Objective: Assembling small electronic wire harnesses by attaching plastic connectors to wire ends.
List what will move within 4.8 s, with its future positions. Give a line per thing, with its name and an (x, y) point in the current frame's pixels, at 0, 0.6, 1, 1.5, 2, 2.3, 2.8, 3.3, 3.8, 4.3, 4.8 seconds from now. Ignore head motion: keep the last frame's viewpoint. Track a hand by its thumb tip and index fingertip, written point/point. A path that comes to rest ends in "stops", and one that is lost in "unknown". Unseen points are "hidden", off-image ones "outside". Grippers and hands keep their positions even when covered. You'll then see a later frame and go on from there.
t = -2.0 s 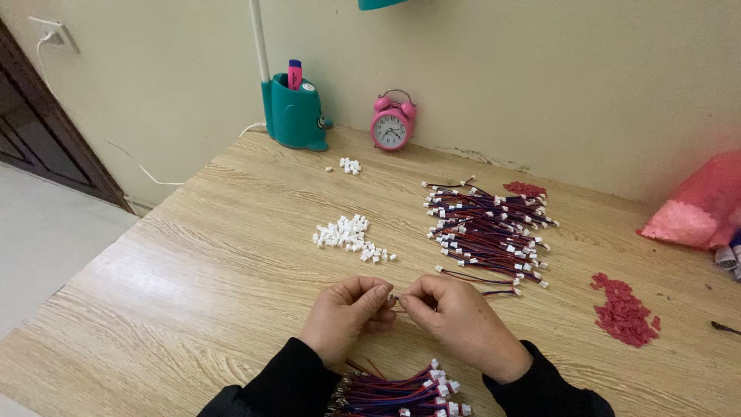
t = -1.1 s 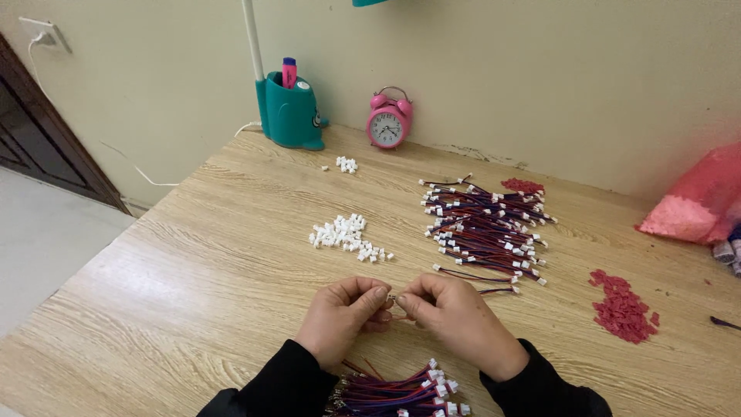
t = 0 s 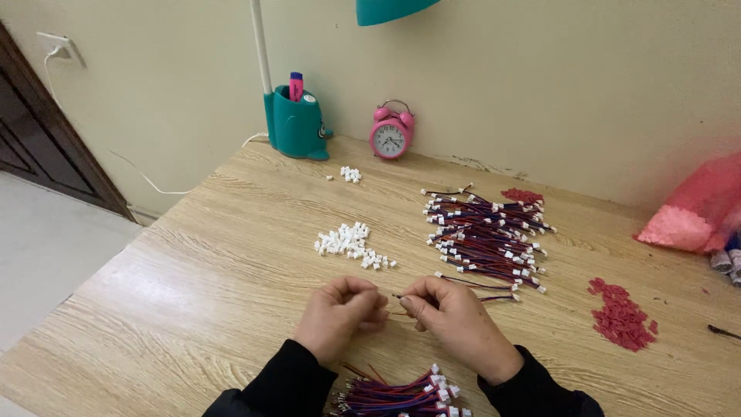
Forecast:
left hand: (376, 294)/(372, 291) (391, 302)/(388, 307) (388, 300)/(388, 304) (387, 302)/(388, 309) (386, 297)/(387, 307) (382, 299)/(383, 292) (385, 299)/(387, 302) (386, 300)/(388, 305) (370, 287)/(376, 283) (375, 289)/(380, 289) (375, 293)/(381, 289)
right hand: (405, 303)/(403, 309) (399, 303)/(402, 317) (399, 303)/(402, 312) (402, 307)/(408, 316) (402, 302)/(405, 316) (404, 298)/(408, 310) (404, 300)/(407, 313) (401, 301)/(410, 319) (404, 300)/(415, 319) (400, 303)/(408, 320) (398, 303)/(407, 321)

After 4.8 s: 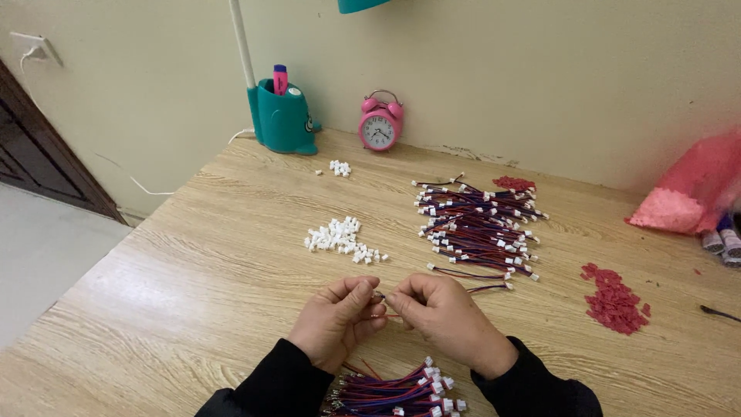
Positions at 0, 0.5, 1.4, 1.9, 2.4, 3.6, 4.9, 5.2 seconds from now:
red and blue wire pair: (394, 307) (393, 307) (394, 304) (394, 307) (395, 306) (392, 304) (390, 289) (391, 289)
left hand: (366, 287)/(373, 283) (369, 288)/(374, 284) (373, 294)/(380, 285) (375, 296)/(382, 289) (377, 298)/(379, 288) (378, 295)/(380, 292) (369, 288)/(374, 284) (368, 289)/(373, 284)
right hand: (389, 297)/(399, 314) (391, 297)/(398, 312) (398, 295)/(407, 310) (393, 299)/(404, 312) (396, 298)/(403, 311) (390, 298)/(390, 307) (391, 293)/(395, 300) (390, 296)/(395, 299)

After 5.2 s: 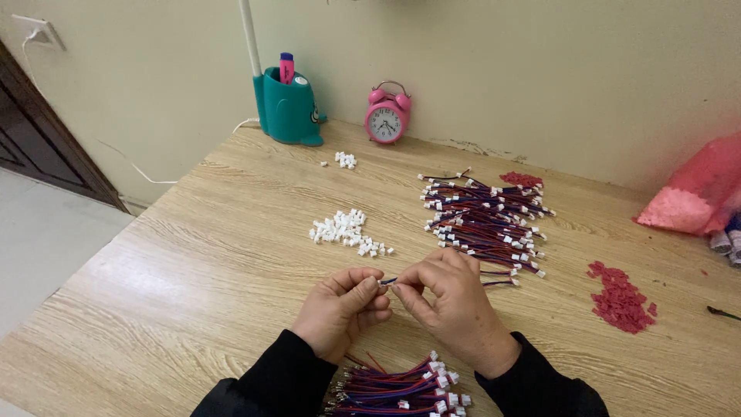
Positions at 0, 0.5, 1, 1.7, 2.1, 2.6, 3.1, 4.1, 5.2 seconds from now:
red and blue wire pair: (397, 283) (398, 285) (395, 287) (468, 290) (474, 286) stops
small white plastic connector: (380, 283) (382, 284) (384, 284) (442, 296) (443, 300) (443, 300) (443, 300) hidden hidden
red and blue wire pair: hidden hidden hidden hidden hidden (403, 394) (413, 380) (414, 312) (385, 313)
left hand: (374, 282)/(378, 277) (376, 285)/(380, 280) (379, 286)/(380, 281) (378, 317)/(378, 286) outside/(391, 376) outside/(393, 390) outside/(371, 350) (382, 319)/(385, 326) (366, 314)/(365, 320)
right hand: (397, 290)/(401, 293) (396, 290)/(404, 294) (389, 291)/(397, 296) (451, 319)/(443, 312) (427, 386)/(425, 372) (435, 409)/(422, 386) (446, 382)/(440, 363) (447, 306)/(440, 309) (385, 313)/(394, 325)

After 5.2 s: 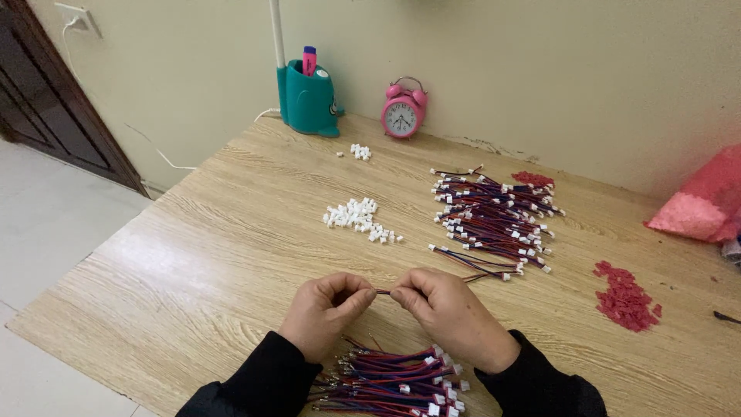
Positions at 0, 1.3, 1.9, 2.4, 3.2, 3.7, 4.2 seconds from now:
red and blue wire pair: (391, 293) (419, 287) (396, 312) (394, 317) stops
left hand: (373, 294)/(371, 300) (405, 236)/(400, 234) (362, 303)/(362, 294) (360, 305)/(363, 297) (364, 309)/(365, 295) stops
right hand: (391, 292)/(399, 304) (408, 284)/(409, 293) (387, 304)/(392, 320) (387, 308)/(395, 319) stops

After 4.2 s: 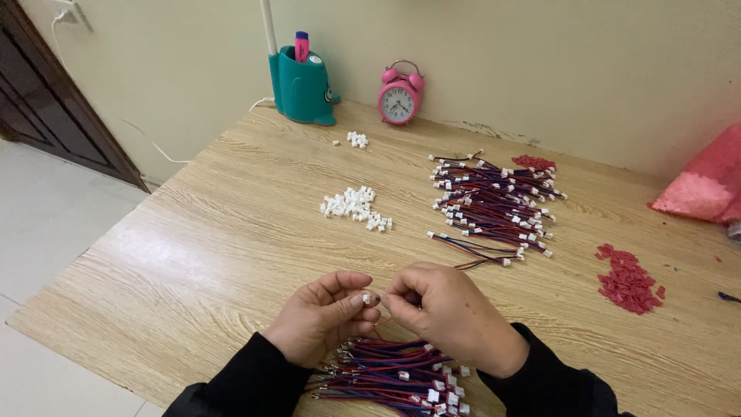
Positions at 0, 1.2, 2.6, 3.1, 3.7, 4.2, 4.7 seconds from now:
red and blue wire pair: (395, 308) (404, 307) (395, 307) (393, 309) (392, 309) (390, 305) (388, 293)
right hand: (385, 300)/(395, 310) (393, 304)/(399, 312) (385, 301)/(392, 316) (388, 305)/(391, 314) (383, 303)/(393, 317) (385, 298)/(390, 313) (383, 298)/(379, 282)

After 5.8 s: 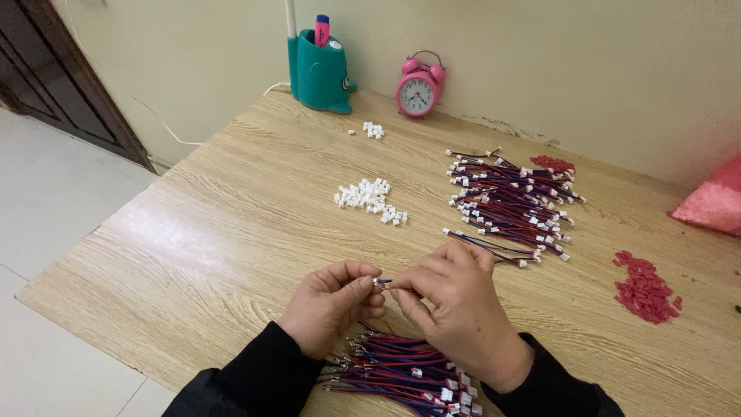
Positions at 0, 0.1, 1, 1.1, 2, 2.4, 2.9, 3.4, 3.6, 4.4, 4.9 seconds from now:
red and blue wire pair: (395, 283) (395, 283) (397, 284) (397, 284) (394, 285) (395, 284) (392, 282) (393, 284) (394, 278) (484, 277) (484, 277)
small white plastic connector: (376, 281) (376, 281) (381, 285) (380, 285) (381, 285) (381, 283) (378, 281) (380, 284) (376, 278) (440, 268) (440, 268)
left hand: (370, 281)/(377, 275) (370, 282)/(377, 276) (374, 285)/(381, 278) (373, 285)/(380, 279) (375, 284)/(381, 278) (375, 283)/(381, 278) (373, 283)/(378, 278) (375, 284)/(380, 279) (371, 279)/(376, 274) (403, 384)/(407, 357) (403, 386)/(404, 362)
right hand: (394, 291)/(396, 292) (393, 290)/(398, 295) (393, 289)/(403, 298) (394, 287)/(402, 296) (391, 289)/(396, 295) (391, 288)/(395, 295) (388, 287)/(393, 297) (385, 287)/(388, 295) (389, 291)/(387, 285) (443, 334)/(430, 324) (439, 333)/(435, 330)

